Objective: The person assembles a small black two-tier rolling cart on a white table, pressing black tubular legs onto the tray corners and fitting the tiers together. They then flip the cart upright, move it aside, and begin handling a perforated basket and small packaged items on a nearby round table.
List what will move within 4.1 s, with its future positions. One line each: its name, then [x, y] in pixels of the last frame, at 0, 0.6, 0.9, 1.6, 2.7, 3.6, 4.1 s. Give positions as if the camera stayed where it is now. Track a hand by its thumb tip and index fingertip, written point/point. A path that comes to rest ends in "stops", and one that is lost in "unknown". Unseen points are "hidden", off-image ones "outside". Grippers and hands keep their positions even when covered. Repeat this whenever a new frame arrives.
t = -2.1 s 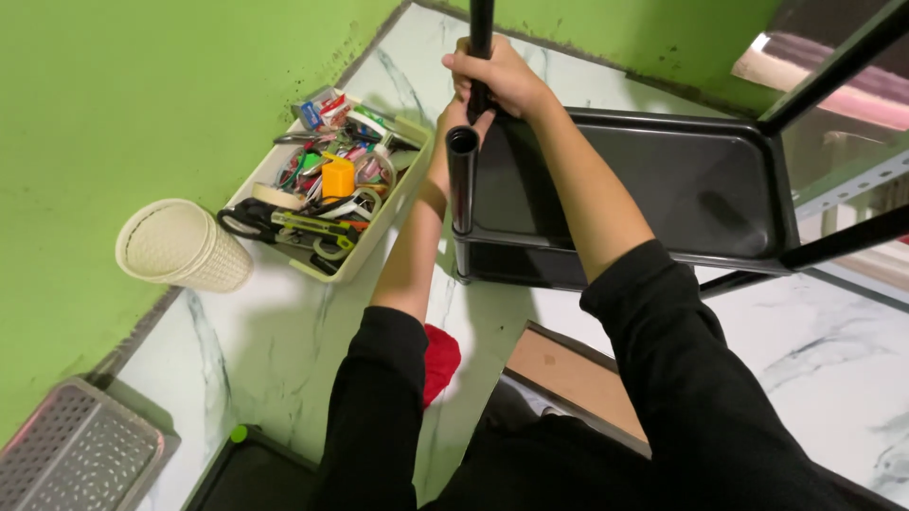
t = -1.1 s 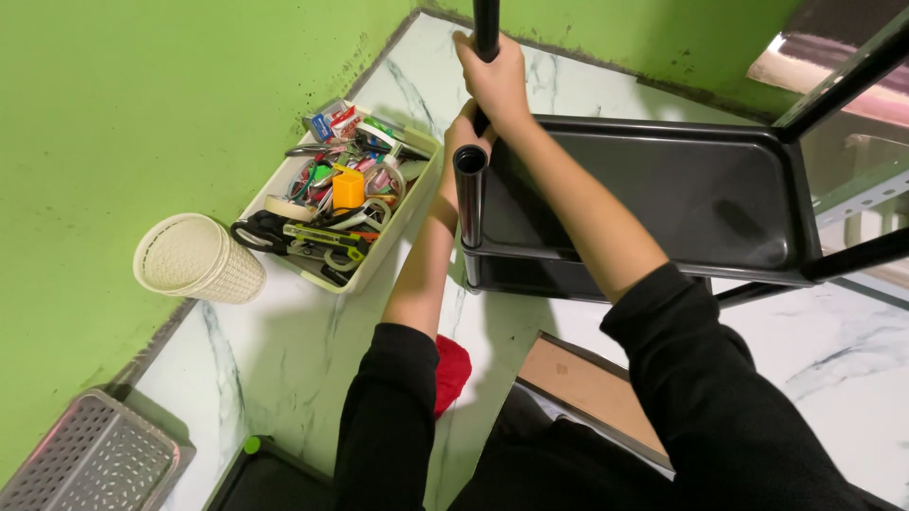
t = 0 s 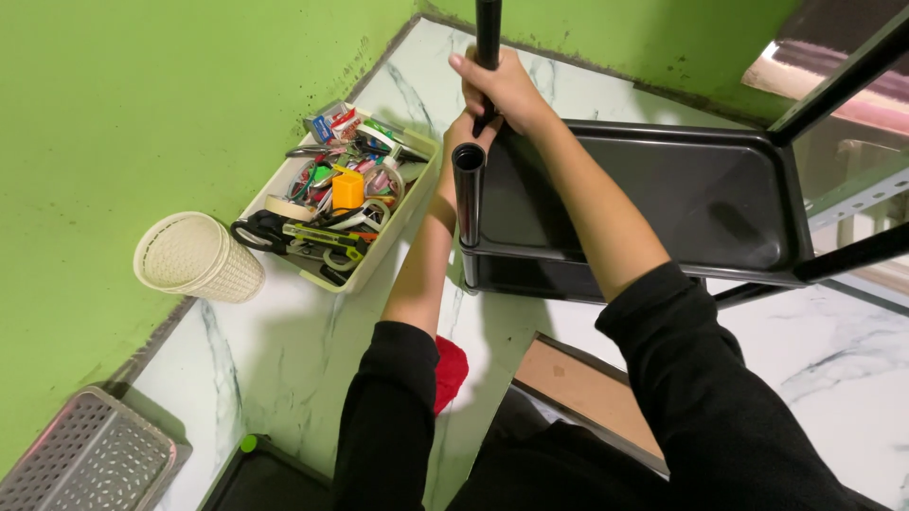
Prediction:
black tubular leg: [487, 50] [495, 52] [516, 63] hidden hidden hidden hidden
black tray with green corner caps: [267, 485] [267, 485] [267, 485] [267, 485] outside outside outside
left hand: [496, 122]/[486, 111] [495, 129]/[491, 112] [497, 129]/[478, 110] [391, 231]/[386, 218] outside outside outside/[376, 454]
right hand: [455, 56]/[477, 78] [467, 53]/[476, 76] [469, 55]/[481, 79] [486, 258]/[481, 254] outside [521, 501]/[494, 489] [861, 508]/[837, 495]

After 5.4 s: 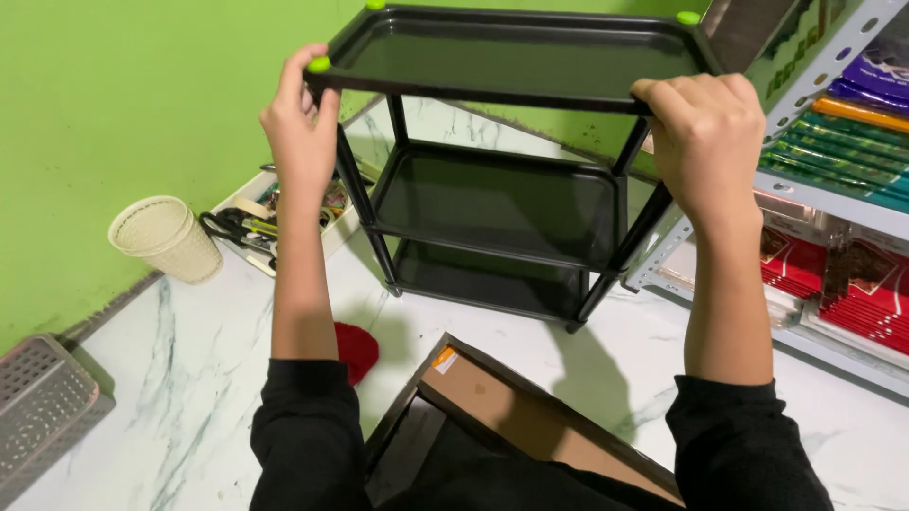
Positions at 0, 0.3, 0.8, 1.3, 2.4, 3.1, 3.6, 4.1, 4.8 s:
black tiered rack: [497, 206] [497, 206] [497, 206] [497, 206] [497, 206] [512, 204] [528, 203] [528, 206] [498, 184]
black tray with green corner caps: [518, 57] [520, 56] [527, 60] [534, 64] [529, 78] [574, 74] [606, 75] [635, 67] [660, 50]
left hand: [331, 94]/[320, 50] [333, 110]/[322, 65] [336, 124]/[322, 80] [358, 150]/[320, 75] [362, 144]/[336, 101] [589, 179]/[608, 145] [693, 166]/[723, 119] [710, 196]/[706, 139] [622, 213]/[614, 170]
right hand: [660, 101]/[646, 100] [661, 101]/[645, 106] [605, 136]/[612, 100] [402, 118]/[358, 87] [425, 141]/[381, 111] [680, 174]/[749, 101] [670, 166]/[729, 122] [648, 187]/[725, 136] [593, 208]/[639, 173]

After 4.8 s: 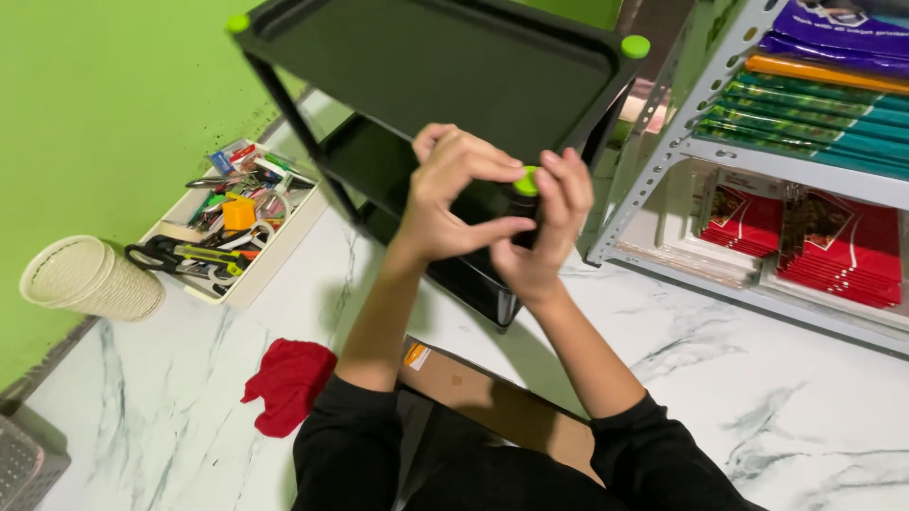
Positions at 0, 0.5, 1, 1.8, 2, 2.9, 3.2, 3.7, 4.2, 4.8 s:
black tiered rack: [398, 192] [432, 209] [461, 209] [407, 237] [403, 232] [404, 231] [406, 241] [452, 223] [434, 231] [339, 201]
black tray with green corner caps: [440, 68] [389, 72] [386, 73] [382, 77] [381, 78] [391, 89] [396, 98] [393, 107] [381, 108] [369, 102]
left hand: [529, 217]/[512, 172] [383, 193]/[349, 166] [432, 207]/[443, 200] [530, 142]/[503, 109] [527, 140]/[501, 107] [526, 145]/[512, 116] [533, 157]/[518, 125] [462, 205]/[442, 172] [326, 248]/[335, 198] [319, 247]/[346, 211]
right hand: [508, 208]/[542, 171] [485, 169]/[496, 124] [493, 139]/[522, 84] [494, 145]/[530, 116] [496, 140]/[529, 112] [499, 128]/[526, 120] [510, 132]/[533, 129] [482, 162]/[506, 133] [329, 218]/[352, 187] [339, 222]/[358, 207]

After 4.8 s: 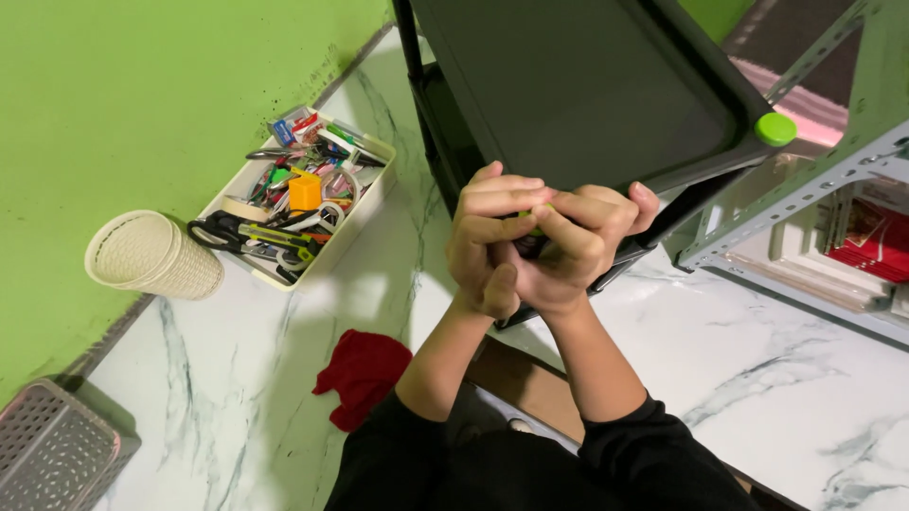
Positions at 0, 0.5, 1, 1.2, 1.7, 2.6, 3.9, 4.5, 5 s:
black tubular leg: hidden hidden hidden hidden hidden [400, 129] [397, 157] [493, 196] hidden
black tiered rack: [497, 199] [543, 187] [564, 163] [563, 173] [577, 170] [594, 161] [492, 189] [569, 217] [595, 217]
black tray with green corner caps: [582, 82] [624, 48] [596, 22] [618, 33] [638, 35] [599, 39] [547, 76] [623, 101] [615, 51]
left hand: [509, 263]/[528, 217] [521, 117]/[540, 82] [653, 112]/[680, 86] [660, 162]/[691, 133] [422, 138]/[398, 84] [535, 222]/[516, 157] [570, 243]/[563, 194] [530, 188]/[509, 131] [520, 147]/[502, 125]
right hand: [503, 226]/[545, 213] [611, 198]/[671, 179] [782, 107]/[864, 56] [813, 104]/outside [490, 154]/[507, 81] [488, 193]/[527, 134] [532, 205]/[575, 175] [687, 155]/[736, 141] [524, 162]/[511, 125]

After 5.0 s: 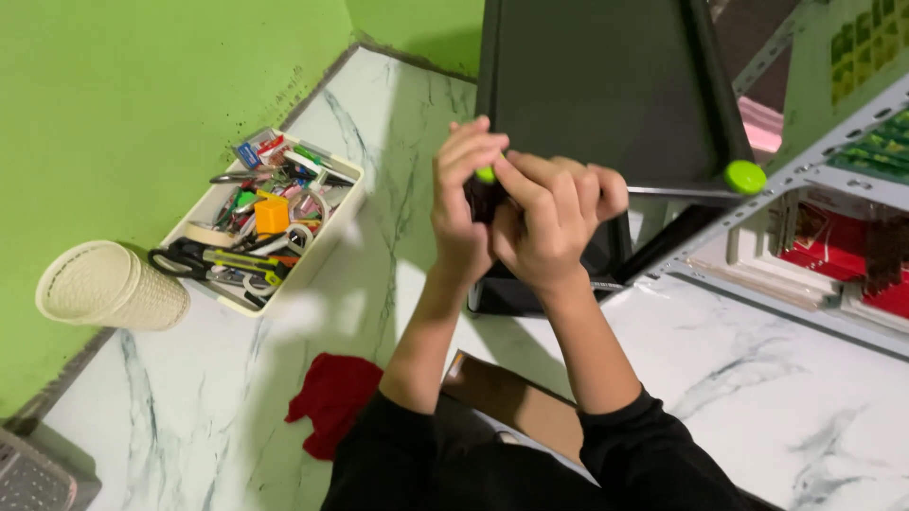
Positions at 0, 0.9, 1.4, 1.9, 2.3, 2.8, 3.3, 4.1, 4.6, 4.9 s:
black tubular leg: hidden hidden [480, 225] [480, 225] [480, 225] [480, 225] [480, 225] [364, 203] [290, 194] [128, 263]
black tiered rack: [582, 241] [595, 246] [550, 232] [550, 232] [550, 232] [550, 232] [550, 232] [509, 198] [481, 166] [410, 198]
black tray with green corner caps: [604, 85] [610, 87] [625, 153] [625, 153] [625, 153] [625, 153] [625, 153] [482, 105] [458, 110] [383, 151]
red cloth: [331, 402] [331, 402] [331, 402] [322, 394] [362, 352] [410, 349] stops
left hand: [507, 174]/[490, 153] [517, 168]/[482, 144] [454, 314]/[444, 281] [365, 428]/[335, 404] [389, 390]/[357, 368] [496, 362]/[494, 346] [512, 322]/[513, 312] [519, 326]/[451, 321] [483, 331]/[408, 319] [405, 370]/[330, 366]
right hand: [512, 190]/[500, 155] [516, 187]/[504, 160] [463, 330]/[455, 303] [375, 414]/[337, 394] [402, 374]/[383, 352] [539, 361]/[535, 350] [579, 318]/[571, 307] [510, 301]/[519, 278] [482, 301]/[495, 273] [416, 335]/[426, 295]

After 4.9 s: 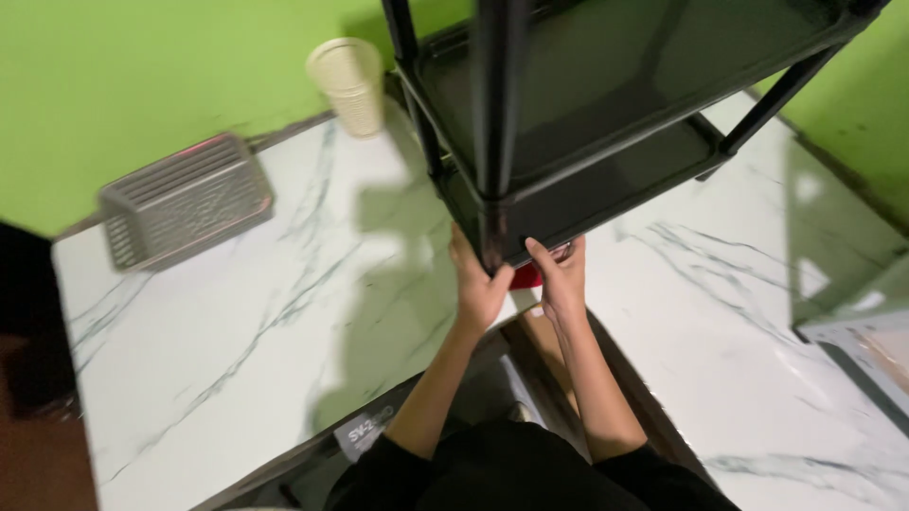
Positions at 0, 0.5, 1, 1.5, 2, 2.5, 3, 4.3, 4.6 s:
black tubular leg: [399, 26] [274, 77] [180, 115] [210, 114] [234, 114] [253, 114] [253, 114] hidden hidden
black tiered rack: [611, 92] [438, 119] [374, 159] [318, 130] [383, 173] stops
black tray with green corner caps: [622, 15] [480, 33] [354, 50] [267, 34] [311, 76] [311, 76] [311, 76] hidden hidden
gray perforated basket: [185, 203] [185, 203] [185, 203] [185, 203] [185, 203] [156, 185] [112, 343] outside outside
left hand: [506, 267]/[455, 225] [376, 298]/[327, 267] [311, 316]/[254, 277] [288, 291]/[248, 260] [248, 266]/[225, 232] [223, 272]/[222, 257] [275, 390]/[257, 387] outside outside
right hand: [533, 242]/[560, 217] [433, 263]/[428, 251] [364, 288]/[360, 286] [325, 264]/[309, 284] [257, 322]/[244, 302] [234, 272]/[245, 229] [271, 360]/[274, 350] [320, 491]/[284, 480] outside

